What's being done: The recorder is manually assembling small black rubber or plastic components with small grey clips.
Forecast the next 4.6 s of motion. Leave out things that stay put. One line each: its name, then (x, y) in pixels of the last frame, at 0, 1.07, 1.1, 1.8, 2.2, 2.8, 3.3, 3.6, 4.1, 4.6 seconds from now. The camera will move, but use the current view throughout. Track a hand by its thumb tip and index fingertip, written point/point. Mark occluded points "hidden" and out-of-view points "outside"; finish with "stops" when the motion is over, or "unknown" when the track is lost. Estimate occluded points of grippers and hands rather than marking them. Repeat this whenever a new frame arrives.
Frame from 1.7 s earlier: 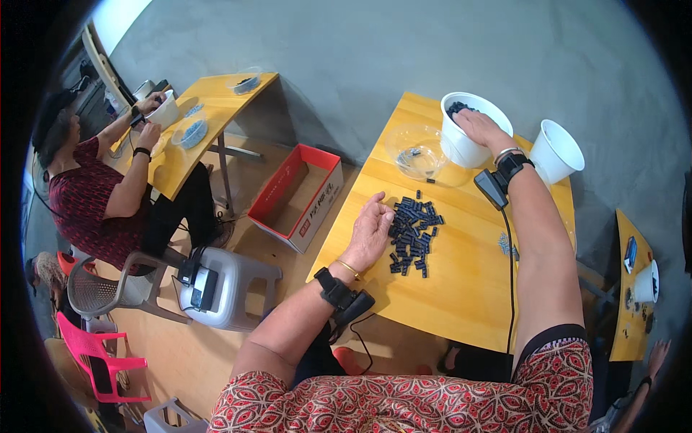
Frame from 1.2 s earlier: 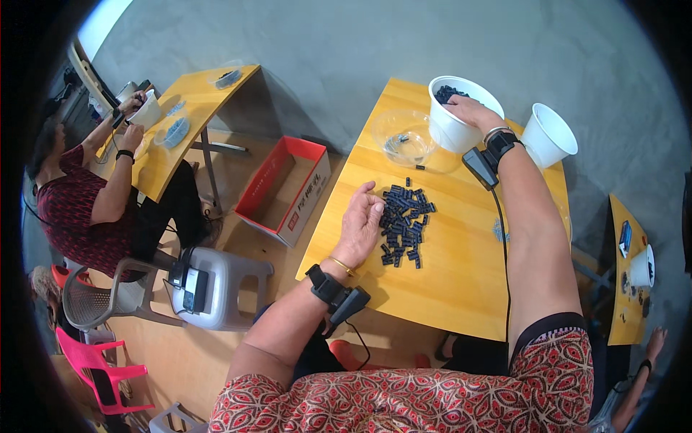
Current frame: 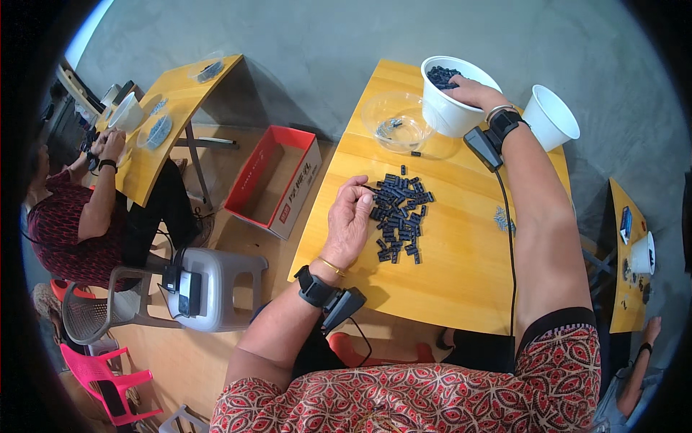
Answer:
handful of small black plugs: hidden (471, 87) (471, 87) (495, 90) (494, 163) (456, 172) (457, 171) (459, 170) (453, 169) (454, 181)
left hand: (367, 198)/(370, 200) (363, 198)/(367, 199) (363, 198)/(367, 199) (351, 189)/(358, 179) (376, 193)/(377, 191) (371, 198)/(371, 197) (369, 198)/(370, 197) (365, 195)/(366, 189) (362, 195)/(362, 189) (357, 192)/(361, 186)
right hand: (438, 97)/(450, 85) (460, 71)/(460, 77) (460, 70)/(460, 76) (487, 69)/(490, 73) (481, 158)/(483, 164) (450, 181)/(451, 181) (449, 182)/(451, 176) (448, 181)/(451, 176) (451, 175)/(454, 161) (472, 170)/(474, 163)

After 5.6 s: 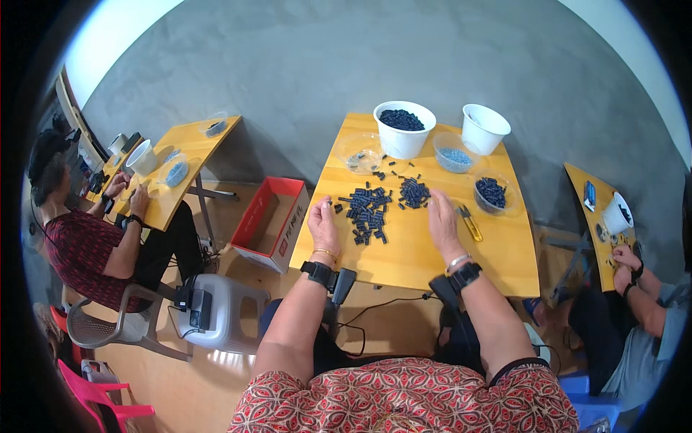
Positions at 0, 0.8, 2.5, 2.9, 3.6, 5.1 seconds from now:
black plastic sleeve: (330, 201) (341, 240) hidden hidden (410, 247) hidden
left hand: (325, 204)/(330, 201) (328, 240)/(337, 242) unknown
right hand: (429, 205)/(432, 195) (422, 250)/(425, 240) (423, 251)/(424, 252) (422, 249)/(424, 250) (437, 231)/(435, 229) (411, 216)/(409, 210)

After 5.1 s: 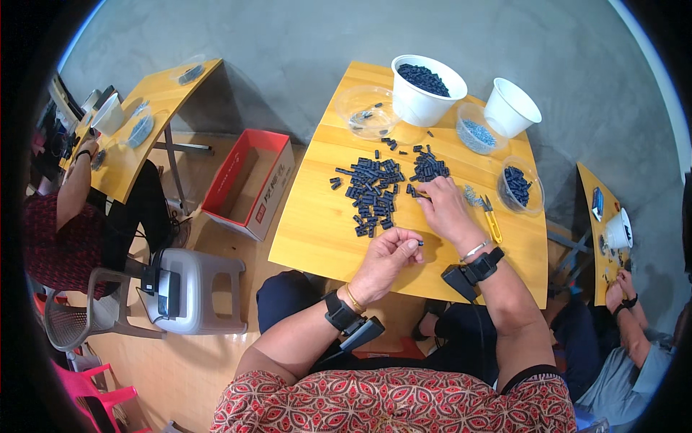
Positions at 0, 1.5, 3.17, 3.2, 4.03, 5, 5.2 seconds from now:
black plastic sleeve: hidden (412, 236) (417, 241) (418, 241) (428, 248) (433, 255) (433, 258)
small black plug: (417, 195) (427, 190) (423, 241) (423, 242) (434, 248) (436, 256) hidden
right hand: (424, 201)/(422, 193) (431, 194)/(431, 192) (426, 242)/(427, 243) (425, 242)/(427, 244) (432, 254)/(431, 249) (436, 263)/(436, 260) (435, 263)/(438, 261)

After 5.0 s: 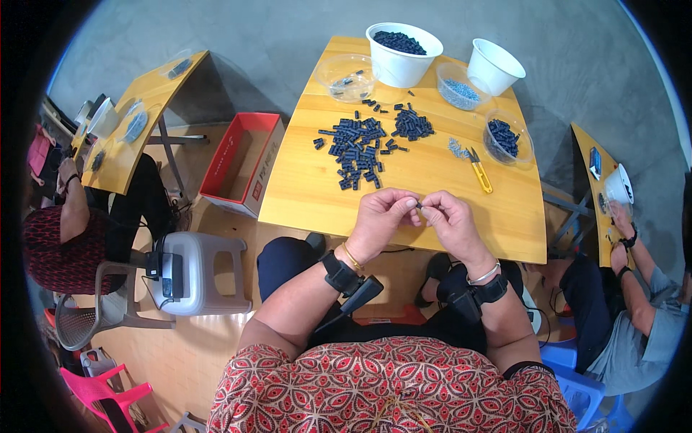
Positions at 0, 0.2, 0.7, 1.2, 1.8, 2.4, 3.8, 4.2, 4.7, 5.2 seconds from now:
small black plug: (422, 206) hidden hidden hidden hidden hidden (425, 191) (429, 198) hidden hidden
left hand: (408, 203)/(416, 202) (414, 205)/(414, 204) (419, 219)/(419, 217) (419, 226)/(418, 224) (421, 227)/(419, 230) (417, 224)/(417, 226) (408, 195)/(411, 201) (412, 203)/(417, 211) (424, 218)/(429, 215) (418, 218)/(425, 216)
right hand: (423, 212)/(423, 210) (423, 214)/(425, 211) (432, 223)/(432, 222) (442, 185)/(436, 179) (430, 192)/(425, 192) (429, 190)/(427, 195) (434, 194)/(431, 187) (431, 203)/(430, 197) (465, 141)/(466, 135) (404, 156)/(406, 153)

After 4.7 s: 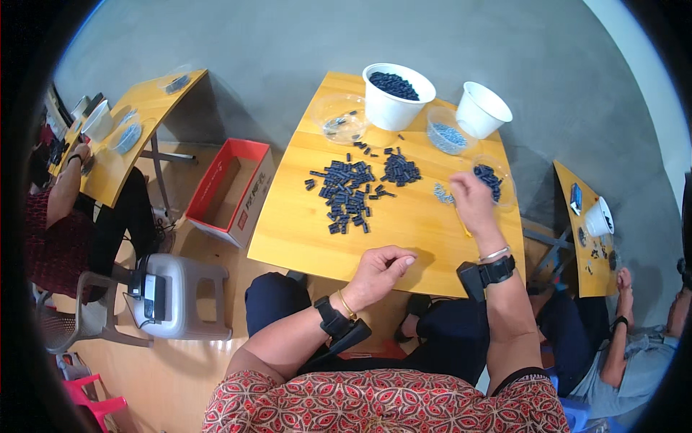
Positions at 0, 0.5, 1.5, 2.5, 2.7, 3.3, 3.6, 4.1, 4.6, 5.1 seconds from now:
small black plug: hidden hidden (396, 202) (396, 202) (396, 202) (397, 200) (408, 212) (415, 218) (405, 205) (405, 205)
black plastic sleeve: (365, 227) (365, 227) (365, 227) (365, 227) (365, 227) (365, 227) (365, 227) (365, 227) (367, 226) (398, 249)
left hand: (409, 263)/(414, 260) (403, 263)/(411, 261) (401, 261)/(406, 258) (400, 261)/(406, 259) (399, 261)/(406, 259) (402, 261)/(409, 259) (395, 254)/(403, 248) (412, 271)/(414, 268) (414, 306)/(413, 305) (391, 252)/(397, 252)
right hand: (452, 188)/(452, 182) (392, 201)/(394, 197) (440, 208)/(439, 206) (424, 205)/(426, 203) (421, 207)/(422, 207) (400, 204)/(400, 200) (409, 218)/(407, 213) (419, 222)/(419, 218) (367, 233)/(373, 227) (397, 256)/(394, 251)

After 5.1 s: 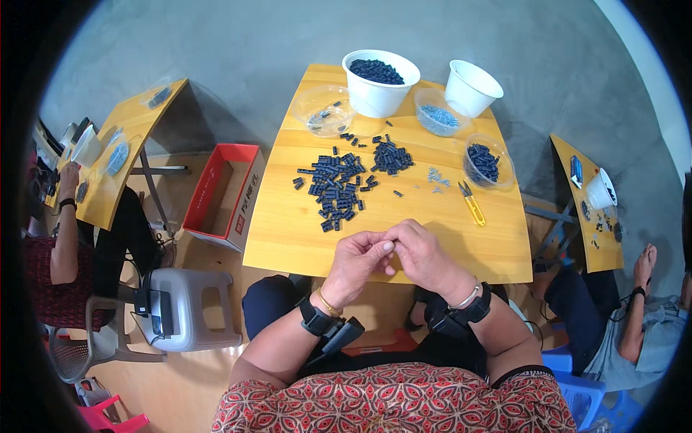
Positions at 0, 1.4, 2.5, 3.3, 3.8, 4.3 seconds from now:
right hand: (393, 248)/(390, 244) (400, 232)/(397, 229) (402, 236)/(398, 232) (406, 243)/(395, 227) (408, 253)/(392, 228) (405, 249)/(391, 228)

